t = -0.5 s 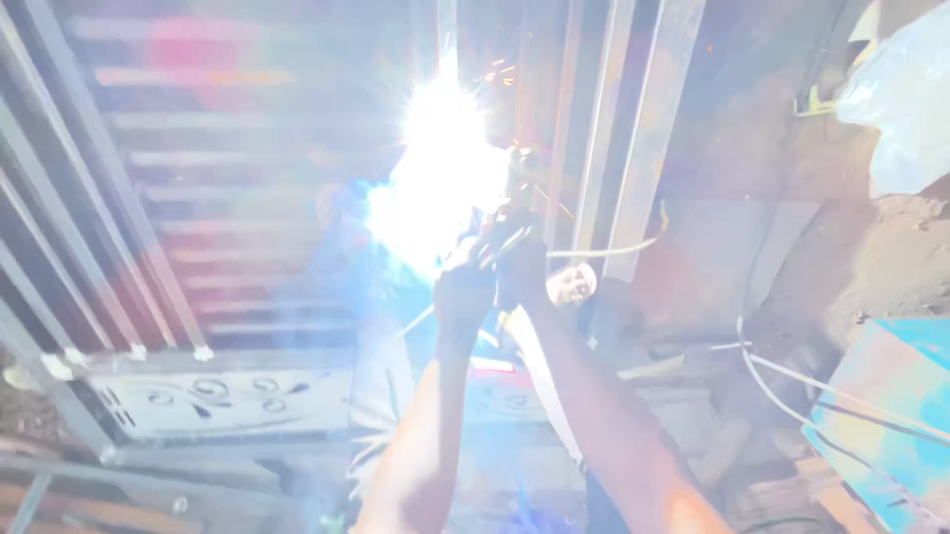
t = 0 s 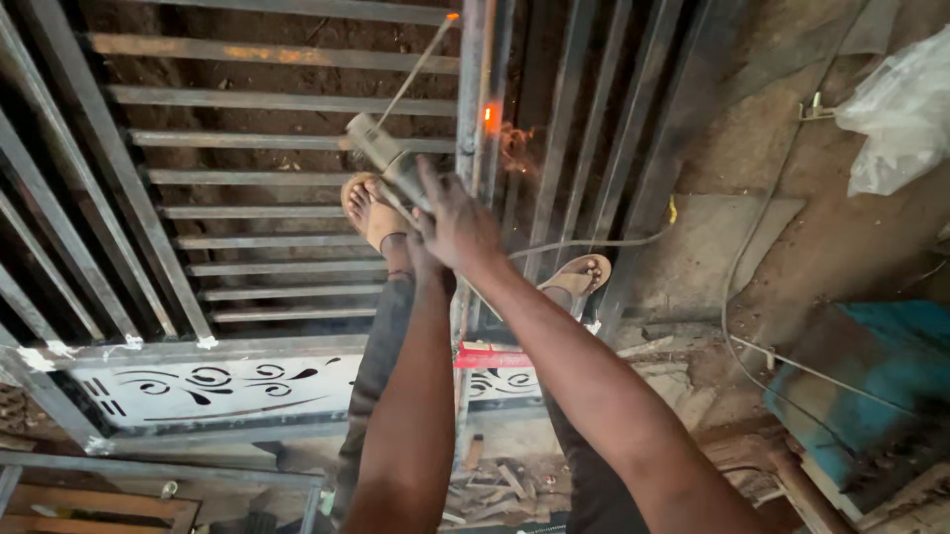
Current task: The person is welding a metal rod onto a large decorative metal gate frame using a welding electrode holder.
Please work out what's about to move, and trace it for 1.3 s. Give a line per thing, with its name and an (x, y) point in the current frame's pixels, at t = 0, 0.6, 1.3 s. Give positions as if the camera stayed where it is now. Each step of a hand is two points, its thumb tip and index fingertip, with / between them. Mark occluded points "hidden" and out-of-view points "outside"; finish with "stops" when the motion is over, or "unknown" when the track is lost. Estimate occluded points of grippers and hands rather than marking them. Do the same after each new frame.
welding electrode holder with rod: (396, 168) (419, 150) (417, 147)
left hand: (422, 216)/(440, 204) (443, 195)/(458, 183) (432, 183)/(456, 177)
right hand: (420, 216)/(426, 153) (419, 190)/(437, 140) (418, 184)/(445, 140)

